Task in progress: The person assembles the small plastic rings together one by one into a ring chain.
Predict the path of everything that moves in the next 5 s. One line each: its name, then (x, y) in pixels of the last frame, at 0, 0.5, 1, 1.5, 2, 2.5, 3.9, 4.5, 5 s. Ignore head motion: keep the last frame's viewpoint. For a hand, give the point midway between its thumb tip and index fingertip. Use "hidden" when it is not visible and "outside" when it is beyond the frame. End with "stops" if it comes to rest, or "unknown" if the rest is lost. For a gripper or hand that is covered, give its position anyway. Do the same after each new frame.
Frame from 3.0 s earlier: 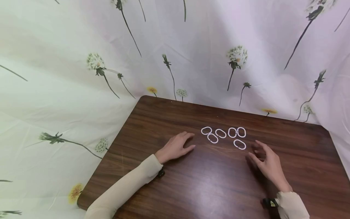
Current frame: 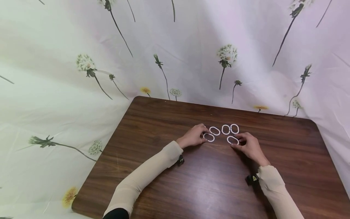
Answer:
white plastic ring: (233, 141) (233, 141) (233, 141) (233, 142) (233, 143) (232, 142) (224, 140) (220, 140) (220, 140)
right hand: (226, 140) (226, 141) (227, 142) (226, 142) (229, 141) (228, 141) (220, 141) (217, 142) (216, 142)

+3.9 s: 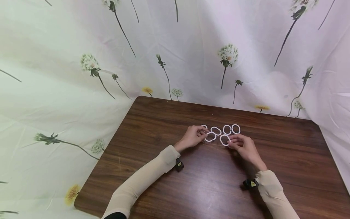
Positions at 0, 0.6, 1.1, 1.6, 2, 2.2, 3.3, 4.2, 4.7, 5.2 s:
white plastic ring: (211, 137) (212, 137) (212, 137) (214, 138) (215, 138) (215, 138) (212, 140) (212, 144) (214, 148) (214, 149)
left hand: (201, 134) (202, 135) (203, 135) (204, 135) (205, 136) (205, 137) (204, 137) (204, 141) (205, 140) (209, 141)

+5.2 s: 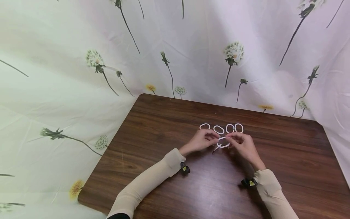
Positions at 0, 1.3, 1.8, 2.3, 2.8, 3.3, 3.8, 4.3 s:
right hand: (219, 137) (227, 133) (231, 130) (235, 128) (234, 127) (233, 126) (231, 127) (230, 128)

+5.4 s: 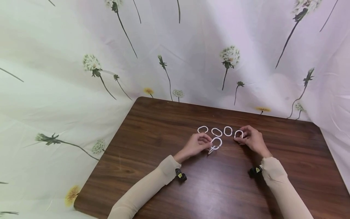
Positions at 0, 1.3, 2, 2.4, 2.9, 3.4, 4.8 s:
white plastic ring: (212, 150) (212, 148) (213, 147) (214, 147) (215, 147) (215, 147) (219, 150)
white plastic ring: (238, 135) (236, 137) (232, 139) (230, 140) (228, 141) stops
right hand: (231, 135) (228, 138) (225, 139) (224, 141) (221, 141) stops

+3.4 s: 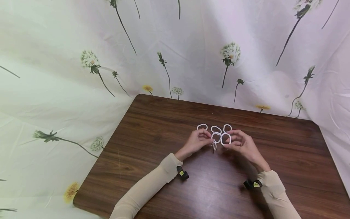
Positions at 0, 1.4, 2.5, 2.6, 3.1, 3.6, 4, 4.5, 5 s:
white plastic ring: (226, 139) (226, 139) (226, 136) (226, 136) (224, 134) (224, 134) (223, 134) (220, 135) (219, 135)
right hand: (219, 140) (220, 140) (223, 134) (222, 134) (221, 132) (221, 131) (221, 132) (218, 134) (216, 134)

